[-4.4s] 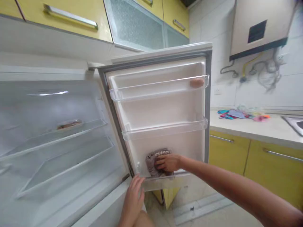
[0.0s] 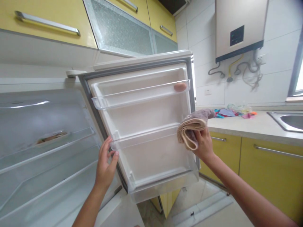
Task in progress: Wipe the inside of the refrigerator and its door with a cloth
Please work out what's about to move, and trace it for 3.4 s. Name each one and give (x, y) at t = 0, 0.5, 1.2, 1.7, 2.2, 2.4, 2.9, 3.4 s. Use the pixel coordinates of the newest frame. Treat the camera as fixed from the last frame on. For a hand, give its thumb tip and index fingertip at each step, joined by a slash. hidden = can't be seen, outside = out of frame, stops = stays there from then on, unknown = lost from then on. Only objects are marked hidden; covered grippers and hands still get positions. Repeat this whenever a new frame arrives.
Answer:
brown and beige patterned cloth: (193, 127) (171, 121) (133, 133) (171, 120) (125, 131) (124, 134) (173, 122) (203, 129)
left hand: (118, 152)/(111, 139) (118, 151)/(111, 138) (115, 145)/(112, 137) stops
right hand: (187, 138)/(188, 126) (166, 128)/(168, 127) (128, 143)/(133, 136) (172, 123)/(175, 121) (123, 134)/(127, 134) (127, 138)/(129, 138) (182, 119)/(179, 120) (204, 131)/(204, 119)

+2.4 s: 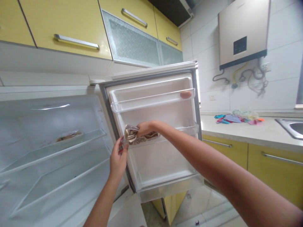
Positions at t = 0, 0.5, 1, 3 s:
brown and beige patterned cloth: (135, 135) (179, 126) (208, 133) hidden
left hand: (128, 144)/(124, 137) (128, 145)/(124, 138) (127, 145)/(125, 138) (123, 149)/(124, 138)
right hand: (138, 139)/(139, 139) (188, 123)/(185, 124) (209, 134)/(208, 123) unknown

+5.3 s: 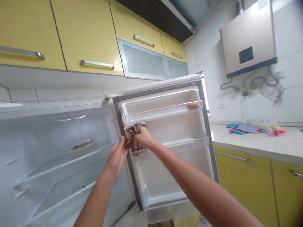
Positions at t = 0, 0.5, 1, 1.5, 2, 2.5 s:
brown and beige patterned cloth: (135, 134) (123, 141) (109, 104) (163, 111) (170, 109) (136, 113)
left hand: (124, 136)/(129, 137) (121, 144)/(124, 138) (134, 120)/(130, 110) (168, 118)/(162, 102) (172, 116)/(168, 108) (140, 114)/(136, 110)
right hand: (134, 138)/(130, 137) (129, 163)/(118, 147) (207, 101)/(200, 97) (209, 102)/(199, 100) (208, 102)/(199, 100) (207, 102)/(199, 100)

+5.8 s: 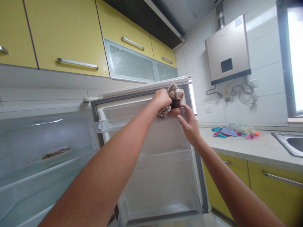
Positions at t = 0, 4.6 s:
brown and beige patterned cloth: (172, 98) (38, 189)
left hand: (172, 104)/(170, 99) (25, 191)/(32, 179)
right hand: (180, 115)/(180, 105) (182, 133)/(186, 119)

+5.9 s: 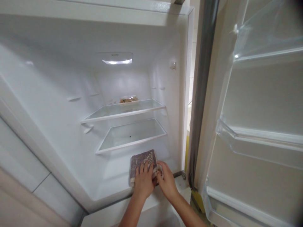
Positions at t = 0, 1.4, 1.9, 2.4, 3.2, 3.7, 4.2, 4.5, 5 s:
brown and beige patterned cloth: (143, 165) (158, 157) (154, 141) (153, 142) (160, 161) (153, 138) (121, 149) (130, 146) (152, 141)
left hand: (154, 176)/(153, 163) (150, 184)/(153, 171) (121, 175)/(123, 170) (118, 175)/(122, 170) (118, 174)/(122, 169) (117, 176)/(121, 169) (117, 177)/(118, 167) stops
right hand: (159, 173)/(156, 163) (152, 160)/(152, 153) (148, 144)/(149, 140) (148, 146)/(149, 141) (153, 165)/(154, 157) (145, 144)/(148, 138) (110, 157)/(112, 151) (122, 151)/(125, 145) (147, 144)/(149, 140)

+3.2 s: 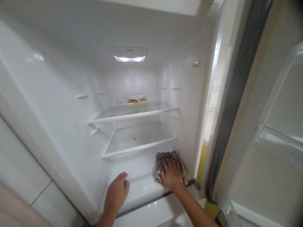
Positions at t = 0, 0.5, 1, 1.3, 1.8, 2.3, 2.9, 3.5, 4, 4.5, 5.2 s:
brown and beige patterned cloth: (169, 166) (160, 141) (126, 152) (135, 148) (159, 144) (168, 168) (154, 168) (130, 175) (166, 161) (125, 178) (127, 148)
left hand: (125, 180)/(128, 174) (124, 182)/(127, 174) (124, 183)/(124, 171) (123, 183)/(124, 172) (122, 182)/(124, 173) (122, 180)/(123, 173) (122, 179)/(125, 173) (118, 182)/(121, 175) (122, 185)/(126, 179) (115, 188)/(119, 178) (121, 183)/(123, 175)
right hand: (163, 171)/(163, 162) (152, 146)/(154, 141) (115, 160)/(117, 154) (128, 153)/(130, 147) (154, 147)/(156, 143) (164, 176)/(163, 166) (145, 173)/(146, 165) (117, 187)/(120, 174) (159, 163)/(160, 156) (108, 202)/(109, 182) (118, 157)/(120, 149)

